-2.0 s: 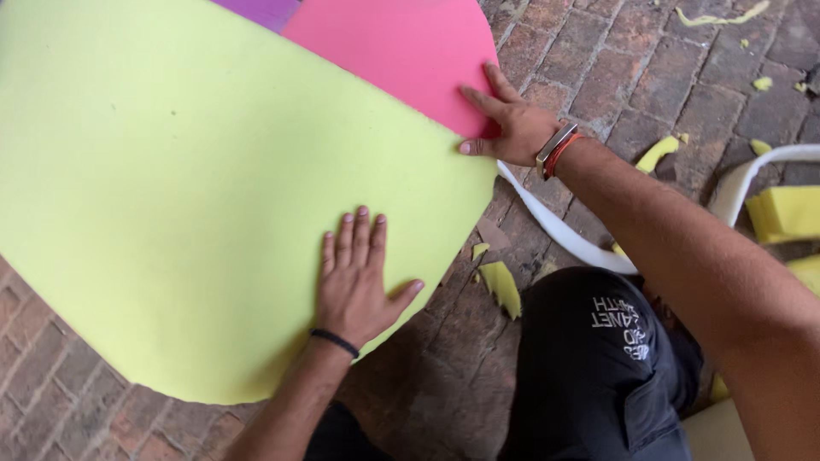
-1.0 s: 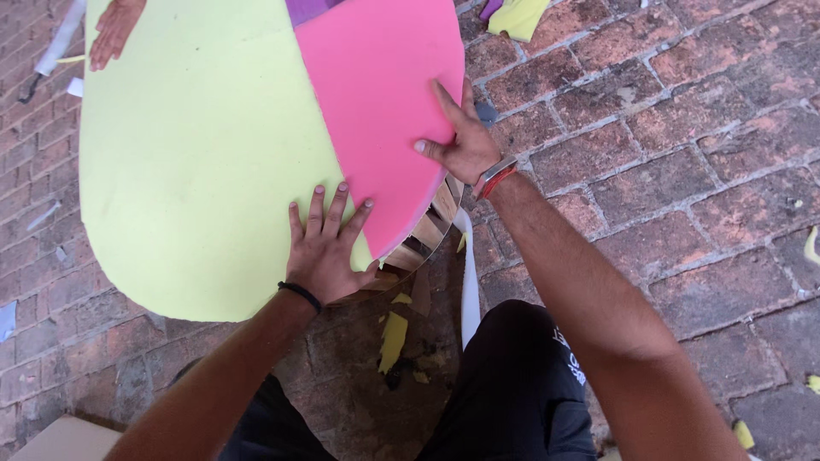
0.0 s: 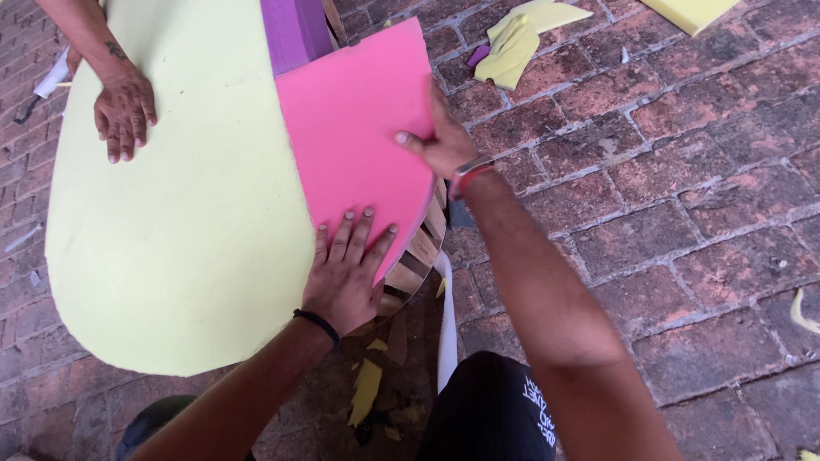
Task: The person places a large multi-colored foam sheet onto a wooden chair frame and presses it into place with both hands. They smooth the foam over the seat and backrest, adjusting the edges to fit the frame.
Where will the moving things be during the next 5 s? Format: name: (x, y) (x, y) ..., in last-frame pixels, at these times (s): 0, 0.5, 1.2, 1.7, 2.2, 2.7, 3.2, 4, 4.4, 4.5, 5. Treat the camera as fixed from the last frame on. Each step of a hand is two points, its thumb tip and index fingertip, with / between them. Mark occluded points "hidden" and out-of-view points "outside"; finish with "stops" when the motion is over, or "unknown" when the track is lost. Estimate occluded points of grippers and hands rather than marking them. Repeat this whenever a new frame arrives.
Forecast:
large yellow, pink and purple foam sheet: (220, 125) (220, 121) (203, 105) (221, 137) stops
left hand: (379, 285)/(390, 225) (397, 278)/(396, 209) (429, 215)/(402, 161) (309, 121)/(271, 93) (320, 120)/(284, 86) (345, 108)/(334, 76) (342, 114)/(331, 80) (395, 136)/(372, 90) (399, 184)/(376, 143) (403, 214)/(380, 170) (411, 224)/(386, 177)
right hand: (402, 134)/(432, 73) (402, 135)/(431, 77) (352, 105)/(369, 56) (357, 106)/(375, 58) (344, 106)/(352, 63) (357, 117)/(359, 74) (372, 115)/(387, 75) (390, 131)/(399, 93) (392, 148)/(405, 103) (391, 147)/(404, 102) (386, 153)/(398, 111)

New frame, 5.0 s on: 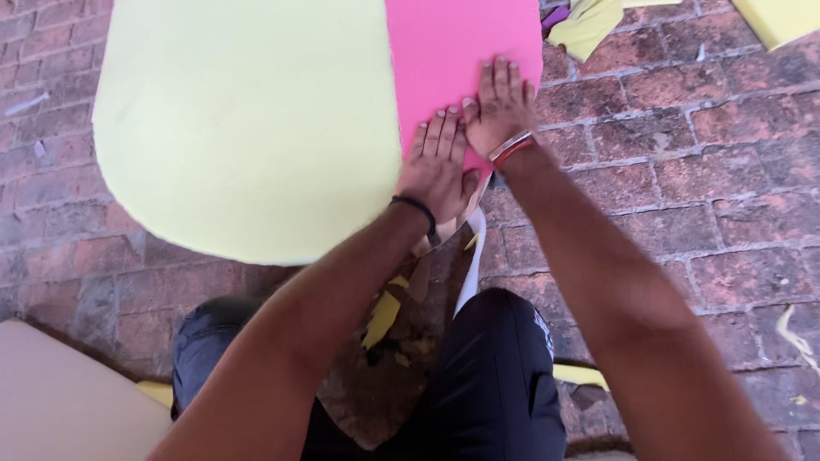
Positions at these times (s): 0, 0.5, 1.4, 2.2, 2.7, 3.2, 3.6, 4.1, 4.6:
left hand: (474, 177)/(459, 124) (359, 195)/(343, 151) (316, 105)/(303, 69) (331, 224)/(324, 175) (326, 204)/(323, 156) (245, 186)/(230, 142) (246, 198)/(234, 154) (232, 187)/(211, 143) (366, 226)/(347, 161)
right hand: (464, 99)/(485, 57) (435, 113)/(460, 68) (448, 125)/(471, 85) (327, 213)/(337, 170) (319, 196)/(333, 154) (249, 223)/(269, 171) (226, 235)/(238, 179) (222, 236)/(234, 180) (430, 161)/(470, 114)

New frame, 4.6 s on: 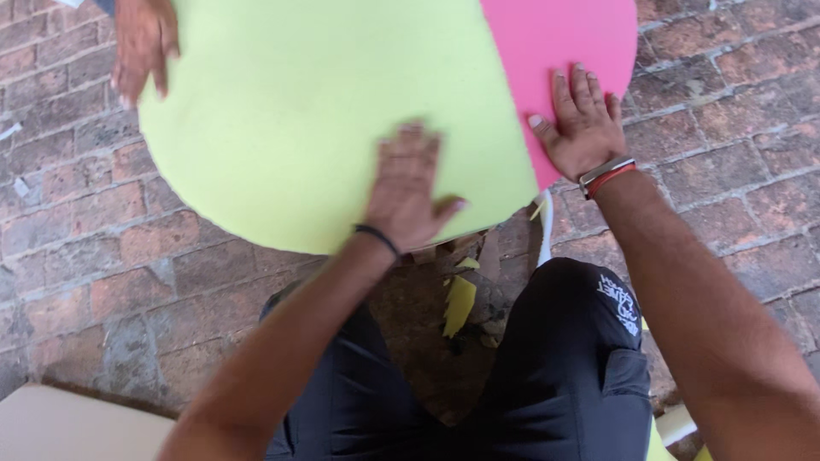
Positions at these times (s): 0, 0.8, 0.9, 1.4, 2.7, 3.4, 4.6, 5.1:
left hand: (460, 197)/(429, 132) (540, 111)/(525, 56) (544, 89)/(534, 39) (511, 59)/(502, 6) (482, 32)/(484, 3) (582, 64)/(577, 3) (557, 133)/(552, 78) (474, 175)/(461, 126)
right hand: (519, 119)/(549, 67) (549, 40)/(593, 1) (551, 44)/(595, 6) (537, 79)/(579, 43) (518, 25)/(555, 8) (556, 87)/(612, 97) (539, 143)/(566, 111) (540, 113)/(578, 88)

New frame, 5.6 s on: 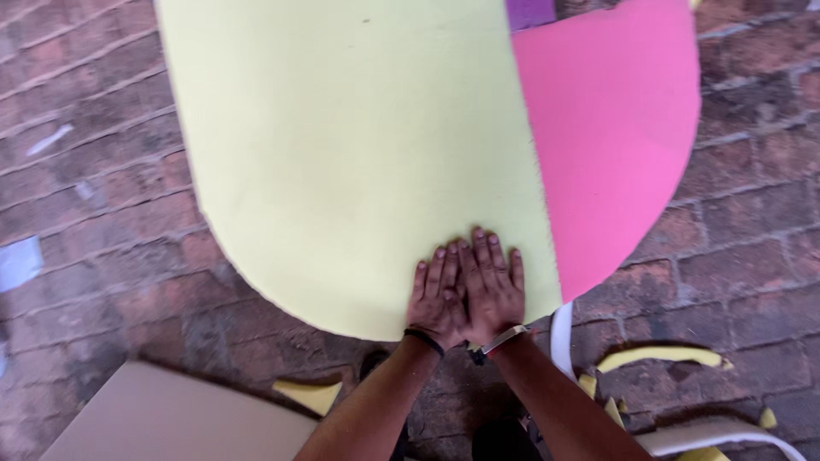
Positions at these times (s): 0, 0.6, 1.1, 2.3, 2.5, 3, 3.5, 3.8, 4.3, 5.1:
left hand: (473, 300)/(460, 253) (421, 310)/(424, 266) (414, 321)/(412, 277) (533, 225)/(579, 180) (529, 229)/(572, 193) (633, 137)/(610, 128) (631, 141)/(618, 134) (601, 126)/(661, 86) (586, 131)/(641, 91) (607, 253)/(591, 236)
right hand: (450, 289)/(466, 243) (412, 297)/(433, 250) (460, 278)/(512, 238) (499, 275)/(546, 243) (556, 261)/(565, 255) (624, 174)/(641, 207) (629, 171)/(625, 202) (633, 172)/(640, 204) (606, 216)/(636, 251) (611, 262)/(585, 261)

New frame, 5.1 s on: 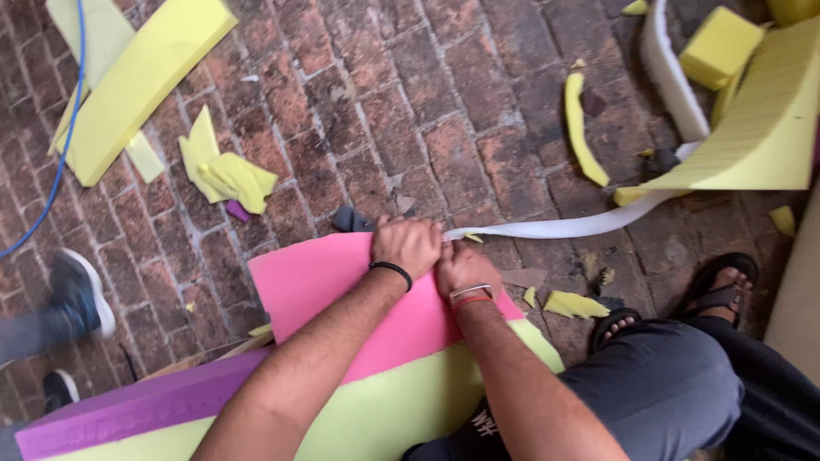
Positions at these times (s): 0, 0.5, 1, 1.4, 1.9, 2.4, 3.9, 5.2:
large yellow, pink and purple foam sheet: (333, 429) (333, 429) (333, 429) (333, 429) (333, 429) (333, 429) (333, 429) (129, 444)
left hand: (437, 225)/(425, 235) (440, 225)/(423, 226) (524, 326)/(509, 319) (505, 309)/(513, 291) (614, 360)/(628, 349) outside outside outside
right hand: (442, 234)/(449, 241) (804, 459)/outside outside outside outside outside outside outside

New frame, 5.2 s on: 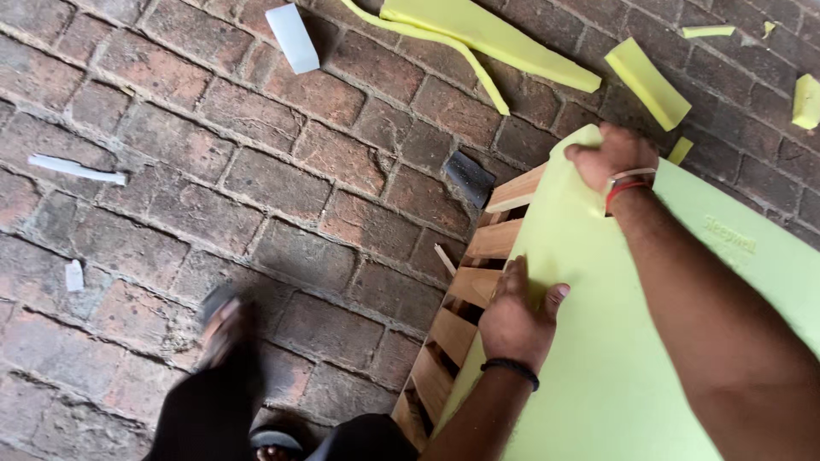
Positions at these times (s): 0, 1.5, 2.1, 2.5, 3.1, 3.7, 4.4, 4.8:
large yellow, pink and purple foam sheet: (679, 359) (683, 339) (655, 328) (671, 344) (726, 409) (713, 414) (728, 438) (728, 438)
left hand: (570, 290)/(517, 259) (623, 305)/(557, 244) (618, 301)/(558, 244) (616, 303)/(580, 252) (590, 300)/(537, 251) (564, 342)/(535, 291) (578, 349)/(566, 287) (576, 357)/(566, 291)
right hand: (568, 154)/(601, 137) (595, 192)/(591, 177) (568, 207)/(577, 205) (604, 273)/(629, 231) (595, 267)/(625, 225) (589, 264)/(619, 221) (586, 260)/(614, 220) (576, 269)/(605, 231)

